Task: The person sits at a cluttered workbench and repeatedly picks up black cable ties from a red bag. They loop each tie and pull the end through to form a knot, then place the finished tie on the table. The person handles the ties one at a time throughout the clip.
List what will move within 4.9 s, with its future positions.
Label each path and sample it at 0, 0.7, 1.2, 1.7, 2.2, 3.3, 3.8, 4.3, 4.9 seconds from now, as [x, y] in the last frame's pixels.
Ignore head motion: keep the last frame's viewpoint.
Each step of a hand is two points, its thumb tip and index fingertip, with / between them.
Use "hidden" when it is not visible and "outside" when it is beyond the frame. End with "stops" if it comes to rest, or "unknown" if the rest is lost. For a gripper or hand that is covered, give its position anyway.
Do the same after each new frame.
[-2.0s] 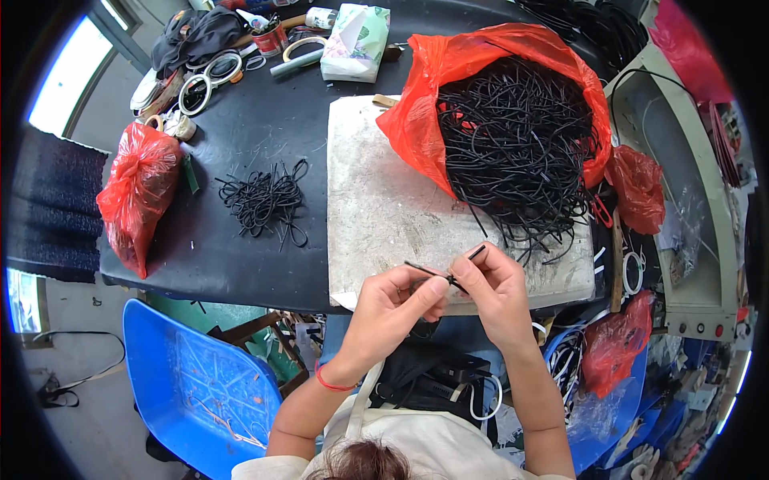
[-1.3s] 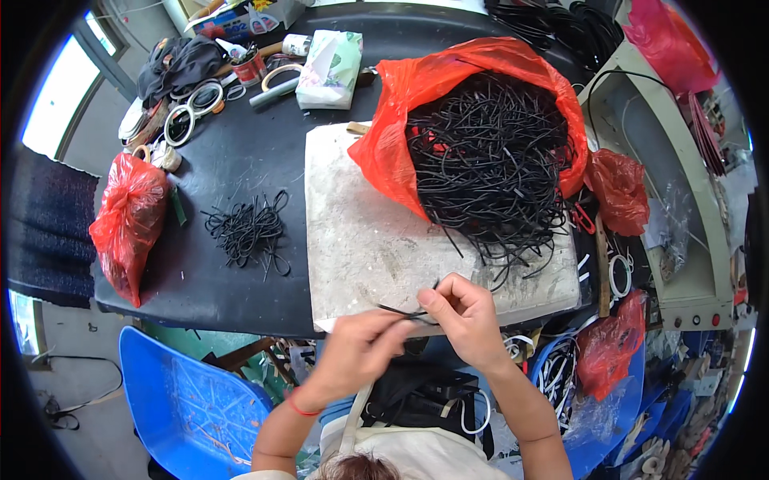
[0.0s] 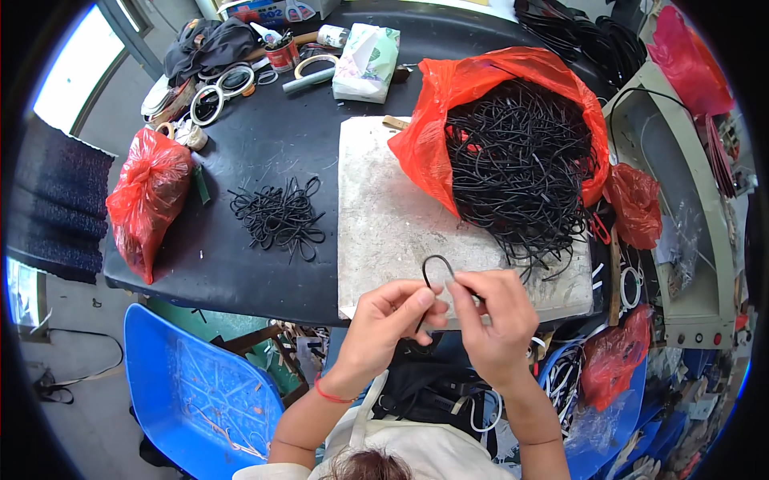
black cord tie: [435, 258] [401, 288] [418, 281] [433, 298] [434, 287] [451, 315] [455, 316] [458, 301] [445, 296]
left hand: [425, 294]/[440, 291] [395, 272]/[405, 278] [413, 291]/[425, 287] [418, 305]/[430, 287] [420, 300]/[415, 284] [450, 330]/[452, 322] [450, 326]/[454, 319] [443, 320]/[451, 299] [450, 308]/[458, 311]
right hand: [463, 288]/[463, 268] [459, 303]/[459, 291] [460, 301]/[463, 289] [447, 309]/[440, 297] [442, 305]/[439, 303] [460, 283]/[459, 287] [463, 292]/[461, 309] [477, 276]/[467, 290] [462, 286]/[449, 289]

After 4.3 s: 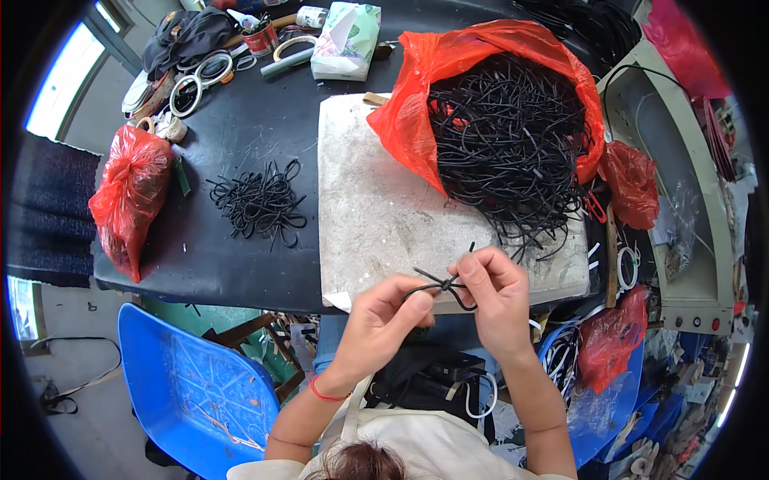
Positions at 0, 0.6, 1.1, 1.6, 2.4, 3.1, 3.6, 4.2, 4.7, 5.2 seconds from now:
black cord tie: [446, 284] [432, 279] [435, 285] [434, 273] [444, 283] [319, 241] [297, 239] stops
black cord tie: hidden hidden hidden hidden hidden hidden [259, 218] [411, 257] [409, 264] [405, 263]
left hand: [431, 305]/[439, 282] [437, 292]/[446, 295] [433, 292]/[444, 289] [424, 279]/[427, 275] [442, 292]/[448, 286] [318, 253]/[312, 248] [259, 223]/[249, 218] [388, 266]/[396, 249] [395, 268]/[405, 255] [398, 268]/[404, 257]
right hand: [466, 257]/[456, 272] [449, 269]/[436, 272] [451, 254]/[435, 266] [445, 285]/[438, 277] [456, 263]/[458, 284] [454, 261]/[437, 258] [438, 274]/[425, 268] [435, 262]/[425, 260] [437, 264]/[421, 267] [419, 279]/[413, 268]

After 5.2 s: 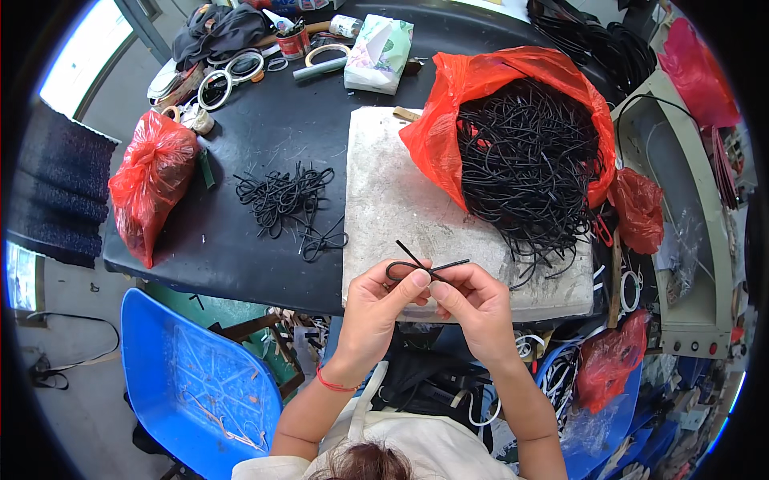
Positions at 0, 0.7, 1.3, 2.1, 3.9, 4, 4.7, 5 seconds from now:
black cord tie: [427, 271] [437, 276] [426, 284] [441, 307] hidden hidden hidden hidden
black cord tie: hidden hidden hidden hidden [416, 251] [412, 253] [424, 268] [428, 271]
left hand: [420, 275]/[425, 265] [429, 285]/[430, 274] [424, 285]/[429, 285] [441, 317]/[445, 313] [419, 277]/[431, 275] [417, 273]/[429, 271] [415, 271]/[427, 276] [424, 283]/[432, 282]
right hand: [439, 287]/[433, 277] [445, 288]/[441, 280] [469, 278]/[460, 270] [457, 279]/[436, 301] [455, 264]/[458, 248] [446, 269]/[447, 251] [455, 288]/[448, 269] [446, 285]/[449, 272]

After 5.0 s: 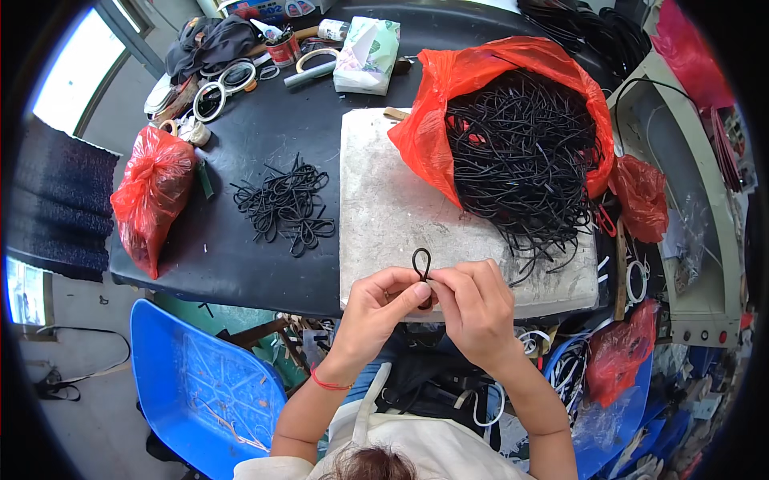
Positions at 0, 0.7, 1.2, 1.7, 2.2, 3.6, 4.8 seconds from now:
black cord tie: [423, 271] [427, 276] [428, 271] [423, 300] [447, 299] [440, 282] [449, 297]
left hand: [419, 283]/[428, 282] [414, 287]/[421, 271] [418, 286]/[420, 272] [429, 303]/[430, 294] [440, 317]/[432, 275] [434, 292]/[435, 287] [445, 300]/[460, 305]
right hand: [442, 284]/[443, 271] [441, 307]/[434, 289] [434, 296]/[434, 290] [434, 290]/[443, 290] [455, 263]/[457, 269] [450, 292]/[445, 289] [463, 269]/[448, 284]

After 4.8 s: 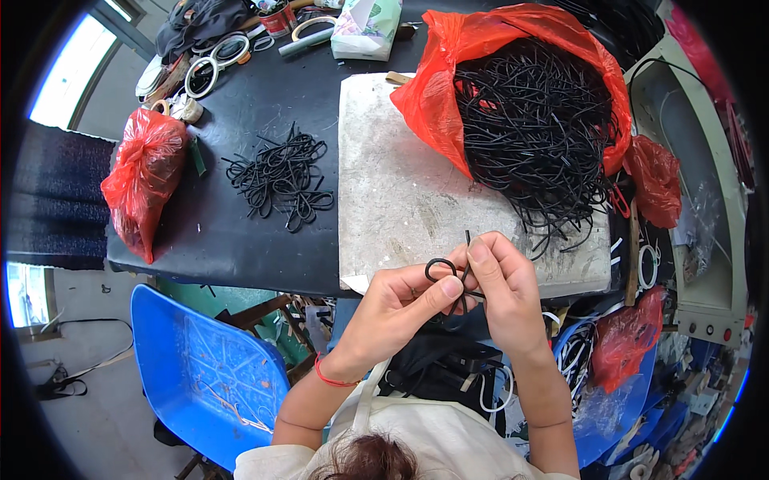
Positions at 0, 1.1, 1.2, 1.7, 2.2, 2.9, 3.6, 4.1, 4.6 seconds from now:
black cord tie: [458, 277] [467, 282] [463, 273] [451, 265] [441, 264] [357, 226] hidden hidden hidden
black cord tie: hidden hidden hidden hidden hidden hidden [466, 274] [431, 237] [421, 240]
left hand: [454, 281]/[470, 286] [463, 301]/[465, 285] [461, 292]/[462, 276] [443, 276]/[447, 264] [426, 267]/[431, 262] [346, 232]/[348, 228] [446, 288]/[454, 273] [432, 257]/[442, 252] [420, 252]/[427, 244]
right hand: [475, 246]/[457, 262] [472, 241]/[477, 265] [469, 240]/[474, 263] [481, 245]/[470, 259] [468, 263]/[460, 261] [482, 245]/[482, 231] [480, 279]/[486, 259] [461, 262]/[457, 240] [451, 269]/[450, 254]

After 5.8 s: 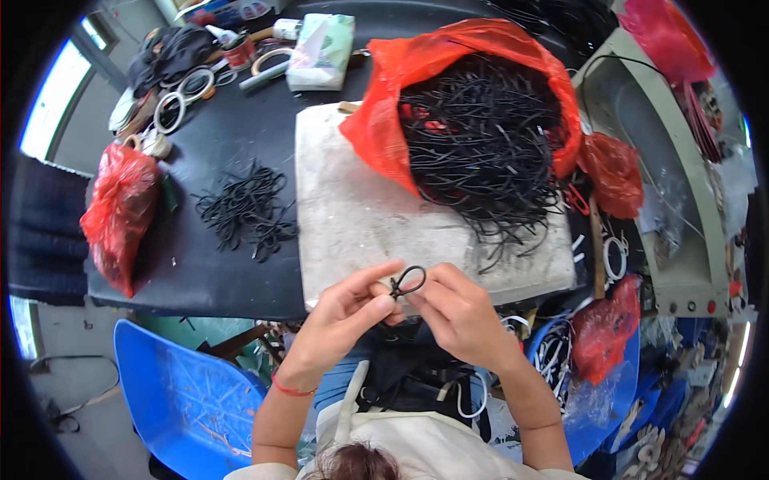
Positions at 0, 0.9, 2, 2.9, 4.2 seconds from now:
black cord tie: [401, 286] [397, 272] [406, 312] [417, 309] [425, 298]
left hand: [388, 297]/[399, 270] [385, 289]/[385, 273] [412, 323]/[410, 311] [416, 319]/[412, 315] [424, 309]/[428, 300]
right hand: [419, 299]/[412, 287] [405, 305]/[401, 296] [411, 282]/[416, 286] [418, 289]/[422, 290] [427, 277]/[444, 295]

